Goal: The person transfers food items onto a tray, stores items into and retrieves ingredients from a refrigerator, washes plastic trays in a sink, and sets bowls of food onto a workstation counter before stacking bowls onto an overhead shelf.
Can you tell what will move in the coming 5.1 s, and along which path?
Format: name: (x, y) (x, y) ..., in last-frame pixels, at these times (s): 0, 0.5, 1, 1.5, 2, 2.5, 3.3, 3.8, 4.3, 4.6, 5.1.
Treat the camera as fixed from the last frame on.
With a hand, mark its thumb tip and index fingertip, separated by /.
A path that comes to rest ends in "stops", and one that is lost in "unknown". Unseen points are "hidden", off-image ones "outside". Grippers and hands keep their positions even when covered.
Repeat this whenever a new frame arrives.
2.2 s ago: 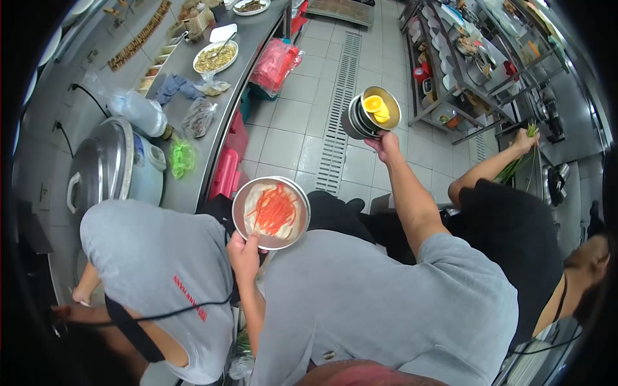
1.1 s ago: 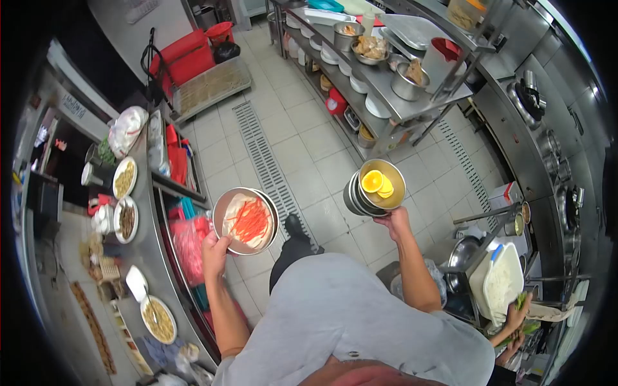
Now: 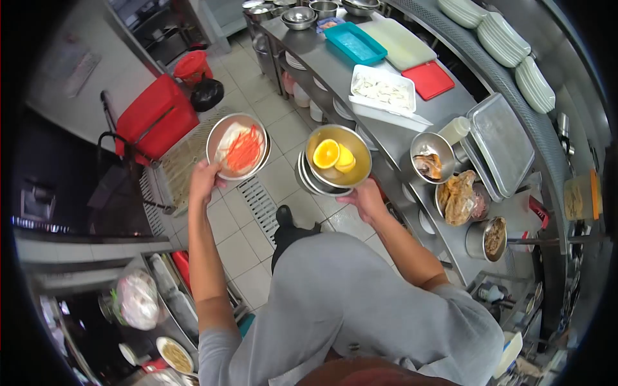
steel bowl of red pepper strips: (238, 147) (286, 57) (311, 52) (314, 50) (314, 50) (314, 50) (314, 50) (314, 50) (314, 50) (314, 50) hidden
steel bowl with orange halves: (338, 156) (328, 70) (340, 58) (340, 54) (340, 54) (340, 54) (340, 54) (340, 54) (340, 54) (340, 54) hidden
stack of empty steel bowls: (314, 177) (314, 93) (326, 73) (330, 66) (330, 66) (330, 66) (330, 66) (330, 66) (330, 66) (330, 66) hidden
teal plastic tray: (355, 43) (355, 43) (355, 43) (355, 43) (360, 50) (329, 13) (208, 16) (198, 5) outside outside outside
red plastic lid: (428, 79) (428, 79) (428, 79) (428, 79) (419, 85) (438, 69) outside outside outside outside outside
left hand: (217, 162)/(219, 163) (271, 59)/(272, 63) (301, 52)/(299, 57) (327, 31)/(326, 30) (336, 38)/(337, 36) (305, 12)/(304, 17) (187, 34)/(191, 35) (180, 19)/(184, 20) outside outside outside
right hand: (346, 179)/(338, 178) (333, 84)/(328, 88) (338, 68)/(334, 74) (406, 68)/(405, 73) (425, 95)/(426, 100) (449, 82)/(446, 81) outside outside outside outside outside

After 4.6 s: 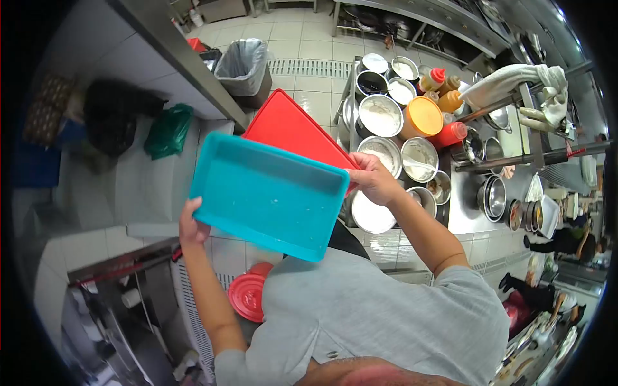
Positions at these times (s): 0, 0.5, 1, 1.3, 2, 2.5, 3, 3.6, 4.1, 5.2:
teal plastic tray: (268, 196) (272, 75) outside outside outside outside outside outside outside outside
red plastic lid: (295, 133) (296, 39) outside outside outside outside outside outside hidden hidden
left hand: (196, 200)/(207, 188) (252, 70)/(262, 73) outside outside outside outside outside outside outside outside
right hand: (345, 171)/(343, 169) (303, 62)/(301, 63) outside outside outside outside outside outside outside outside

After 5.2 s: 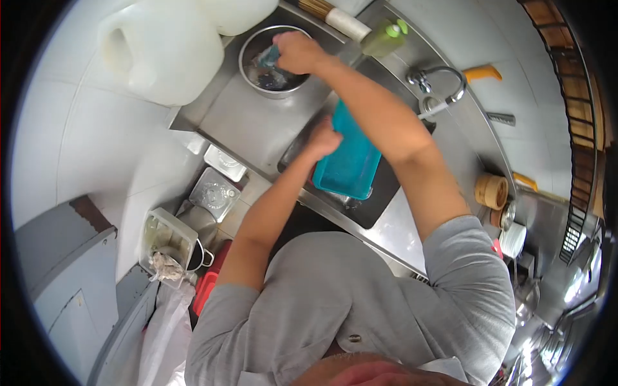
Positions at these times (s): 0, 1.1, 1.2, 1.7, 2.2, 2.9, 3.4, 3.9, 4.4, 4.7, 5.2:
teal plastic tray: (350, 157) (361, 147) (360, 147) (354, 140) (378, 145) (373, 147) (378, 110) (379, 85) (349, 135) (364, 137) (384, 145)
red plastic lid: hidden (329, 180) (332, 182) (339, 91) (353, 132) (369, 187) (385, 74) (385, 61) (351, 87) (377, 90) (411, 99)
blue sponge: (270, 56) (367, 110) (360, 106) (320, 56) (338, 111) hidden hidden (342, 141) (306, 49) (276, 66) (276, 66)
left hand: (337, 136)/(334, 121) (347, 138)/(342, 123) (348, 139)/(342, 126) (342, 136)/(339, 124) (367, 135)/(373, 122) (359, 135)/(360, 133) (368, 103)/(368, 84) (358, 96)/(366, 68) (341, 127)/(335, 107) (354, 129)/(353, 115) (384, 133)/(380, 116)
right hand: (286, 61)/(284, 52) (369, 126)/(372, 125) (363, 119)/(367, 118) (382, 91)/(379, 87) (412, 110)/(403, 110) (405, 107)/(402, 109) (408, 131)/(407, 127) (345, 145)/(350, 137) (399, 93)/(399, 81) (415, 108)/(404, 107) (419, 102)/(413, 103)

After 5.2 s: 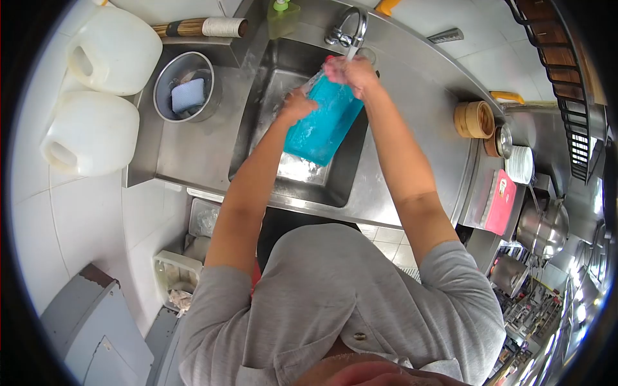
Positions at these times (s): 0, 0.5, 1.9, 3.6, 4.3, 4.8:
teal plastic tray: (323, 118) (309, 119) (222, 287) (214, 293) stops
red plastic lid: (329, 60) (324, 142) hidden hidden hidden hidden
left hand: (314, 106)/(307, 91) (280, 120)/(282, 116) (222, 311)/(197, 311) (229, 311)/(231, 309) (358, 66)/(364, 75) (271, 152)/(277, 152)
right hand: (330, 60)/(327, 63) (328, 62)/(320, 70) (325, 80)/(322, 85) (339, 141)/(339, 139) (370, 64)/(371, 56) (349, 30)/(344, 39)

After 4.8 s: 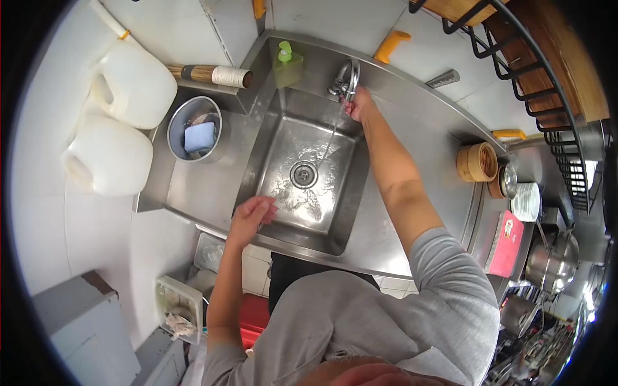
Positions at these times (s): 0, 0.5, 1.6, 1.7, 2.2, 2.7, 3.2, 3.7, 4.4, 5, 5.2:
left hand: (268, 201)/(275, 200) (303, 170)/(319, 180) (467, 337)/(468, 333) (463, 333)/(464, 327) outside outside outside outside outside outside outside
right hand: (350, 80)/(345, 89) (340, 133)/(343, 133) outside (374, 379)/(374, 378) (376, 377)/(372, 376) outside outside outside outside outside outside

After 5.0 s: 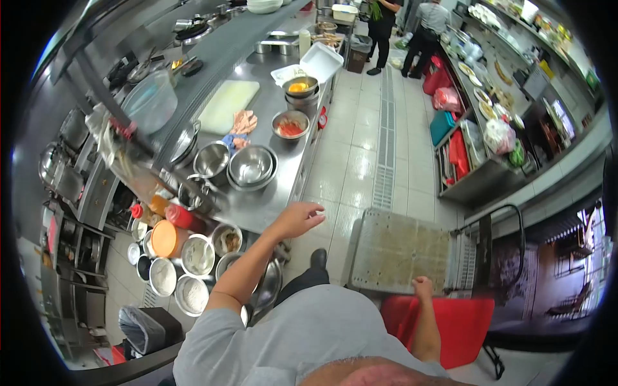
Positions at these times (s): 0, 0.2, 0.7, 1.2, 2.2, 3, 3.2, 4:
stack of empty steel bowls: (302, 101) (302, 101) (302, 101) (302, 101) (302, 101) (295, 98) (295, 98) (288, 97)
small steel pot of peeled eggs: hidden hidden hidden hidden (305, 84) (302, 42) (295, 49) (270, 75)
left hand: (321, 219)/(320, 210) (305, 145)/(303, 145) (290, 89)/(283, 96) (284, 81)/(281, 84) (219, 32)/(218, 36) (287, 102)/(281, 103) (286, 101)/(282, 103) (277, 102)/(273, 104)
right hand: (412, 284)/(415, 281) (399, 251)/(403, 248) (372, 139)/(372, 134) (328, 76)/(326, 72) (313, 84)/(310, 86) (307, 49)/(305, 48) (298, 54)/(296, 54) (296, 80)/(299, 80)

